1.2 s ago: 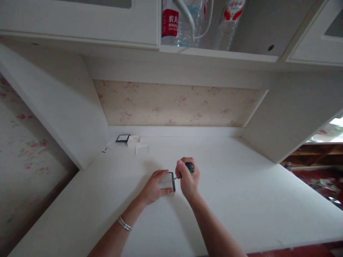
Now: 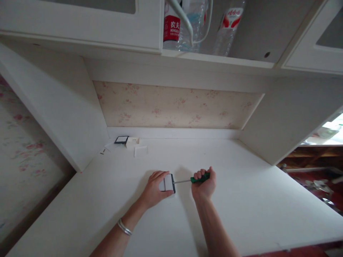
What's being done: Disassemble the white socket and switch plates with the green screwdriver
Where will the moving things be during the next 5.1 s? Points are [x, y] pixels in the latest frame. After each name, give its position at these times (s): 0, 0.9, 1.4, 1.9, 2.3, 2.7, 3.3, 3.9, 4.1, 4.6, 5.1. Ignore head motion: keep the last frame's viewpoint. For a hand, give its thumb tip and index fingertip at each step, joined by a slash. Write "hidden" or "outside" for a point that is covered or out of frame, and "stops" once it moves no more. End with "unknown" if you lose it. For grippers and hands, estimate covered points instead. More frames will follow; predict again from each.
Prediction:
green-handled screwdriver: [195, 179] [193, 179] [192, 179] [190, 179] [189, 179] [189, 179] [187, 181] [188, 181] [189, 178] [190, 177] [189, 182]
switch box with black face: [167, 185] [163, 184] [162, 184] [161, 184] [160, 184] [160, 184] [159, 184] [166, 181] stops
white switch rocker cover: [168, 183] [142, 166] [141, 157] [153, 154] [153, 150] [145, 149] stops
white switch rocker cover: [161, 185] [160, 182] [159, 182] [158, 180] [158, 180] [158, 180] [156, 180] [163, 180] stops
white square socket plate: [141, 151] [141, 151] [146, 151] [149, 146] stops
left hand: [172, 192]/[170, 173] [145, 168]/[140, 160] [144, 159]/[140, 155] [155, 157]/[153, 151] [156, 152]/[152, 148] [148, 152]/[146, 145] [155, 188]/[158, 171] [167, 189]/[163, 173] [168, 188]/[164, 173] [167, 188]/[164, 174] [167, 189]/[164, 171]
right hand: [212, 168]/[208, 173] [206, 169]/[206, 172] [204, 169]/[204, 172] [202, 169]/[201, 171] [200, 168]/[200, 171] [200, 168]/[200, 171] [199, 171]/[197, 174] [199, 174]/[198, 176] [200, 171]/[198, 174] [203, 169]/[199, 173] [200, 174]/[199, 178]

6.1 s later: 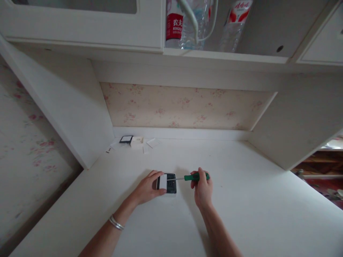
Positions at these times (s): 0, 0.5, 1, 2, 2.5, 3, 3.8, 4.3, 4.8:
green-handled screwdriver: [189, 178] [190, 177] [192, 178] [197, 173] [187, 172] [180, 171] [176, 168] [172, 163] [172, 165]
white switch rocker cover: [163, 182] [163, 179] [143, 159] [146, 149] stops
left hand: [165, 191]/[166, 174] [166, 188]/[165, 174] [147, 163]/[143, 157] [160, 186]/[160, 168] [163, 194]/[163, 173] stops
right hand: [201, 169]/[198, 173] [204, 169]/[201, 173] [206, 170]/[203, 174] [217, 169]/[212, 172] [203, 151]/[195, 159] [185, 152]/[184, 161] [178, 151]/[177, 159] [168, 152]/[175, 156] [170, 161]/[177, 164]

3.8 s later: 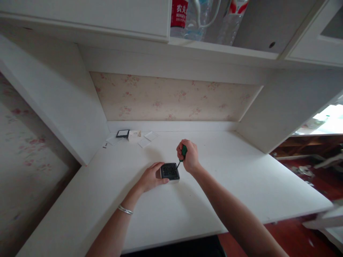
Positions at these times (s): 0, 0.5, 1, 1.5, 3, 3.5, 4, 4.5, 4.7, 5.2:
green-handled screwdriver: [182, 156] [176, 153] [178, 154] [177, 157] [176, 157] [175, 156] [146, 150] [146, 147] [150, 142] [178, 147]
right hand: [182, 141]/[182, 149] [172, 143]/[179, 146] [176, 150]/[183, 153] [179, 157]/[176, 153] [177, 158]/[173, 152] [177, 156]/[171, 150] [160, 155]/[163, 146] [145, 151]/[147, 147] [152, 145]/[151, 141] [177, 144]/[179, 131]

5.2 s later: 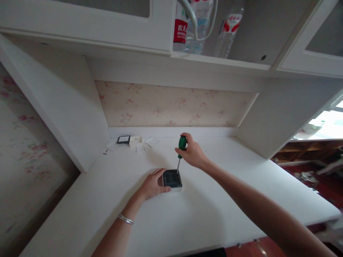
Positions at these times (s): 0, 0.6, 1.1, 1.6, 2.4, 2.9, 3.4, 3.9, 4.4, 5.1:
green-handled screwdriver: [181, 153] [184, 157] [186, 157] [187, 157] [182, 162] stops
right hand: [179, 149]/[182, 137] [182, 154]/[184, 144] [185, 153]/[186, 144] [185, 153]/[186, 144] [183, 160]/[178, 156] [181, 161]/[180, 160] [177, 156]/[184, 156] [182, 160]/[175, 157] [177, 157]/[179, 154] [176, 158]/[178, 156]

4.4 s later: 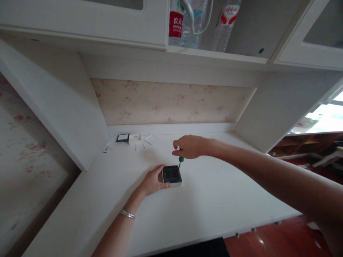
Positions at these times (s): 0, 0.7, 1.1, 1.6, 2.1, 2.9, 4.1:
green-handled screwdriver: [181, 157] [181, 157] [181, 157] [180, 155] [181, 156] [170, 159] [168, 159]
right hand: [176, 153]/[177, 150] [175, 153]/[177, 152] [179, 153]/[176, 152] [181, 157]/[174, 150] [177, 156]/[177, 150] [171, 154]/[170, 155] [169, 153]/[169, 155]

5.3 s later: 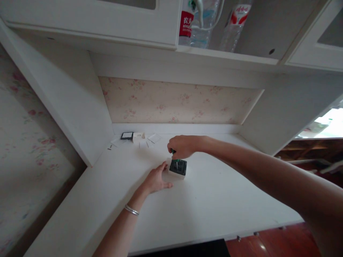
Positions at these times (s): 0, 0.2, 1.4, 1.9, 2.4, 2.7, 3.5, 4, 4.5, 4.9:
green-handled screwdriver: [174, 153] [174, 157] [174, 160] stops
switch box with black face: [178, 168] [177, 174] [178, 178] stops
left hand: [172, 187]/[167, 162] [175, 190]/[169, 163] [175, 194]/[172, 168] stops
right hand: [175, 157]/[172, 155] [171, 154]/[176, 156] [164, 154]/[174, 154] [176, 165]/[171, 164] [175, 165]/[171, 162] [168, 156]/[172, 156] [169, 161]/[168, 156] [166, 161]/[168, 154] [169, 162]/[169, 157] [168, 163]/[167, 155]

